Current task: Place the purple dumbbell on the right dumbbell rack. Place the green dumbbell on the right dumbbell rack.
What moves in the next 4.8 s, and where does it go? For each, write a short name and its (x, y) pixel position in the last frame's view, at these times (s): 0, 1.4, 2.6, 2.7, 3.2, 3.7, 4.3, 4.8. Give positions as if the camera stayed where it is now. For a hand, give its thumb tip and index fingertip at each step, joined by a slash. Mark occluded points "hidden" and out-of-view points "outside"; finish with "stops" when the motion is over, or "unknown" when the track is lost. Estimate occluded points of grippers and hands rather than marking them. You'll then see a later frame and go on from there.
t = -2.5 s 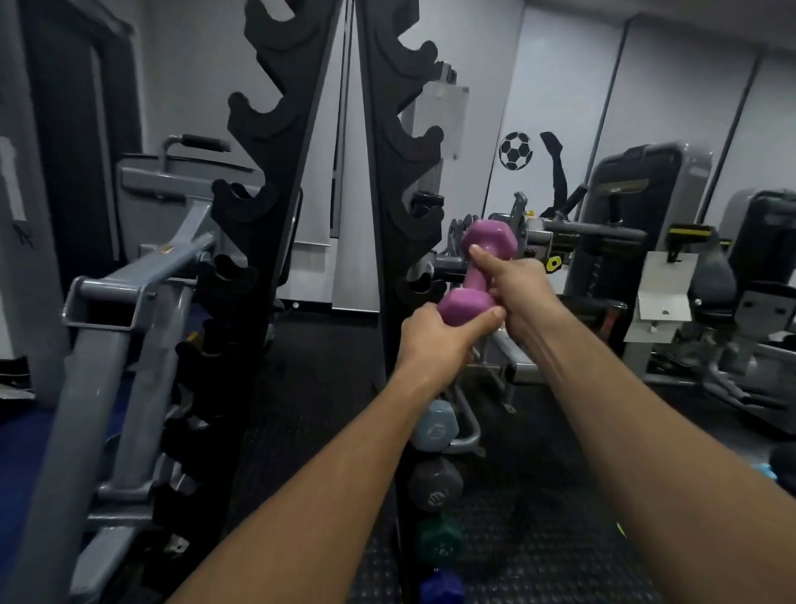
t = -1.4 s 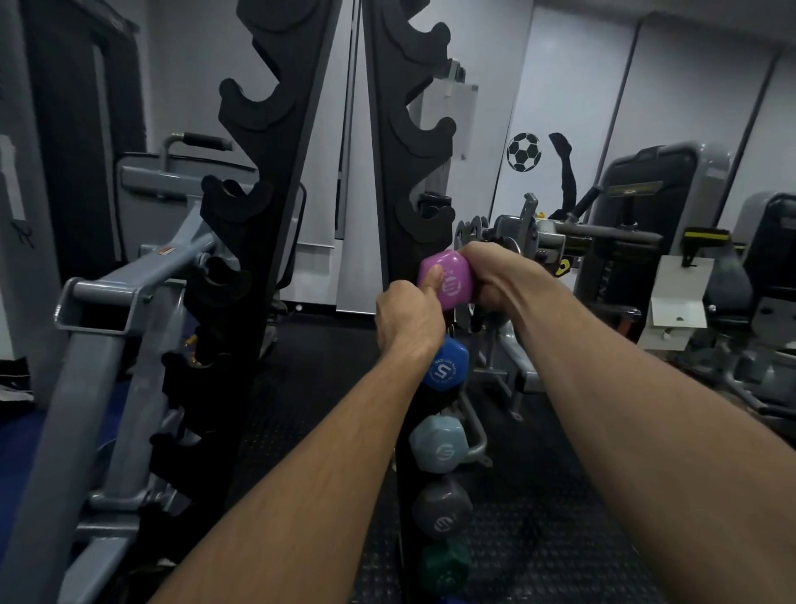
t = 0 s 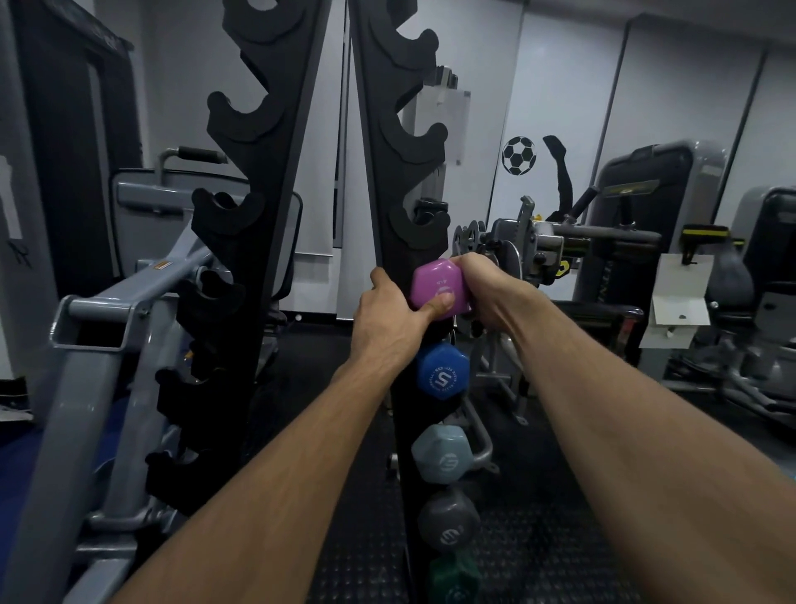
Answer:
bright green dumbbell: hidden outside outside outside outside outside (460, 571) (520, 295)
left hand: (455, 293)/(391, 276) outside outside outside outside outside (420, 589)/(414, 562) (532, 327)/(488, 324)
right hand: (448, 269)/(440, 278) outside outside outside outside outside (513, 591)/(501, 549) (529, 282)/(544, 252)

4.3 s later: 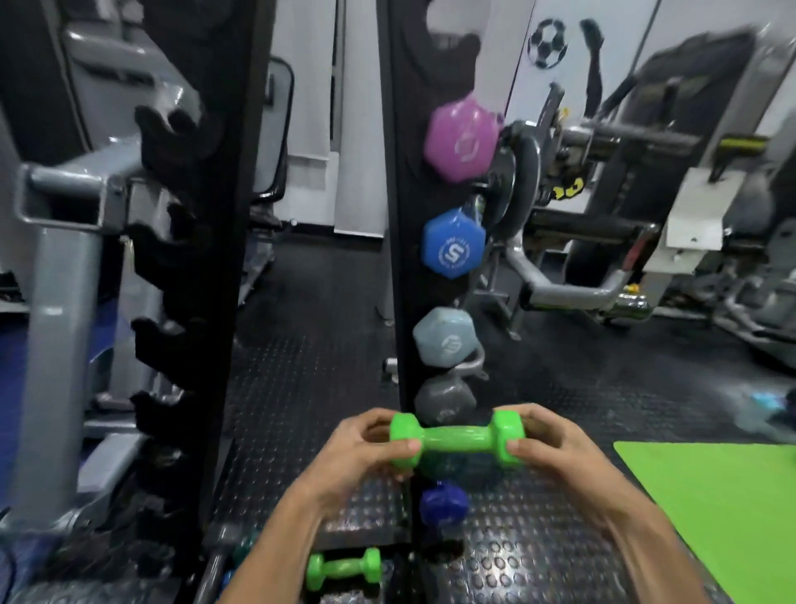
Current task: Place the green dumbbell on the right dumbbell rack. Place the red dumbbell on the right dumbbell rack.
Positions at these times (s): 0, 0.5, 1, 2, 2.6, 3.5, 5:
bright green dumbbell: (456, 438) (563, 133) (492, 16) (462, 21) stops
red dumbbell: outside outside outside outside outside outside (621, 11)
left hand: (416, 453)/(411, 432) (577, 165)/(518, 174) (521, 38)/(469, 13) (455, 35)/(401, 41) (349, 499)/(345, 504) outside (546, 151)/(522, 134)
right hand: (507, 457)/(497, 423) (574, 122)/(596, 90) (472, 12)/(490, 23) outside/(482, 7) (460, 533)/(453, 532) outside (574, 73)/(587, 50)

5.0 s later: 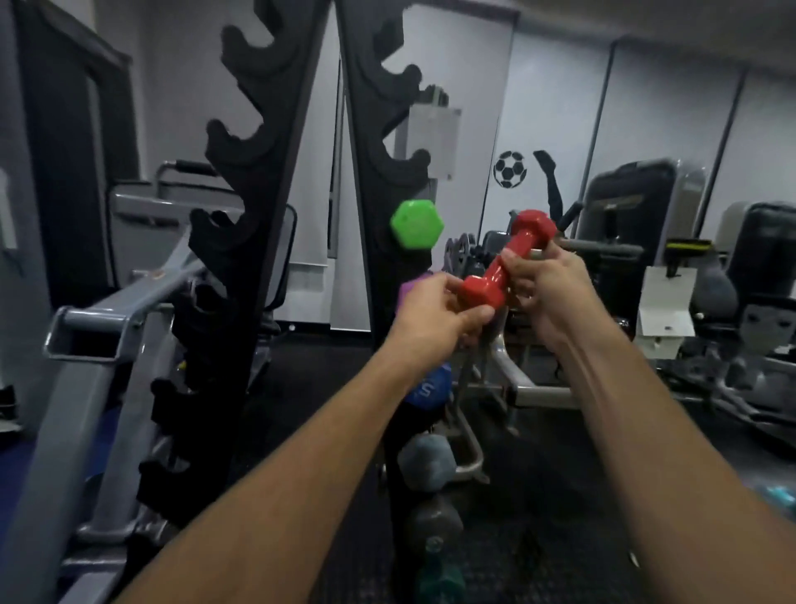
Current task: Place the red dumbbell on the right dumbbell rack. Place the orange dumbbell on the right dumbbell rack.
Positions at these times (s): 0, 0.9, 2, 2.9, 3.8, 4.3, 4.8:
red dumbbell: (506, 260) (425, 135) (407, 140) stops
left hand: (487, 315)/(469, 298) (428, 142)/(353, 136) (400, 146)/(366, 139) (399, 215)/(348, 196) outside outside outside
right hand: (500, 260)/(508, 243) (425, 125)/(430, 138) (411, 116)/(408, 141) (451, 171)/(441, 182) outside outside outside

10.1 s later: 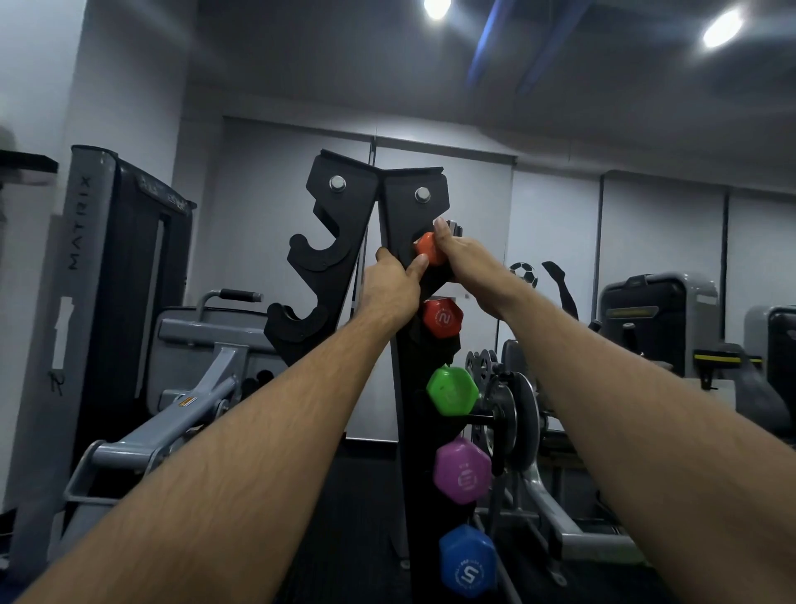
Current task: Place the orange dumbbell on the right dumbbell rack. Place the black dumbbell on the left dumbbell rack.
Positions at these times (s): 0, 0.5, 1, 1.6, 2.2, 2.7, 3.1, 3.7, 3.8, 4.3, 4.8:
left hand: (419, 250)/(393, 258) (416, 247)/(392, 260) (414, 252)/(394, 259) (412, 253)/(394, 258) (412, 256)/(396, 263) (397, 341)/(379, 317) outside outside outside outside outside
right hand: (435, 220)/(418, 251) (420, 232)/(416, 261) (420, 236)/(421, 266) (416, 244)/(419, 257) (420, 236)/(421, 251) (422, 347)/(429, 324) outside outside outside outside outside

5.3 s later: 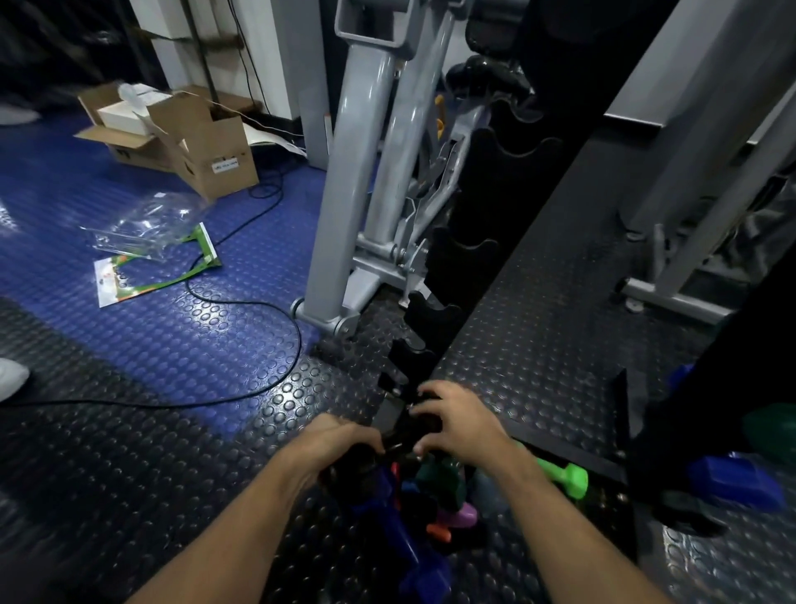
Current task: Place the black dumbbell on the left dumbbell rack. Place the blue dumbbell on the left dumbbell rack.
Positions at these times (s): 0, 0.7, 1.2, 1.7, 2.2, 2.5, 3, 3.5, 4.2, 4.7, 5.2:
black dumbbell: (387, 448) (356, 365) (383, 344) (393, 367) (392, 375) (391, 386) stops
dark blue dumbbell: (400, 539) (400, 539) (400, 539) (400, 539) (400, 539) (400, 539) (400, 539) (397, 543) (415, 511) (379, 403) (343, 325)
dark green dumbbell: (442, 473) (442, 473) (442, 473) (442, 473) (442, 473) (455, 449) (461, 457) (509, 496) (535, 571) hidden hidden
left hand: (381, 448)/(370, 451) (357, 378)/(353, 390) (384, 357)/(374, 369) (412, 389)/(385, 367) (412, 391)/(376, 384) (407, 433)/(391, 430) (410, 441)/(387, 446) (408, 492)/(375, 487) (397, 466)/(384, 467) (342, 398)/(353, 407) (311, 335)/(319, 340)
right hand: (414, 452)/(409, 410) (416, 390)/(420, 380) (425, 382)/(425, 359) (426, 386)/(418, 367) (437, 386)/(446, 375) (451, 407)/(477, 387) (459, 426)/(472, 417) (513, 458)/(517, 449) (431, 461)/(443, 483) (414, 369)/(423, 376) (433, 346)/(443, 335)

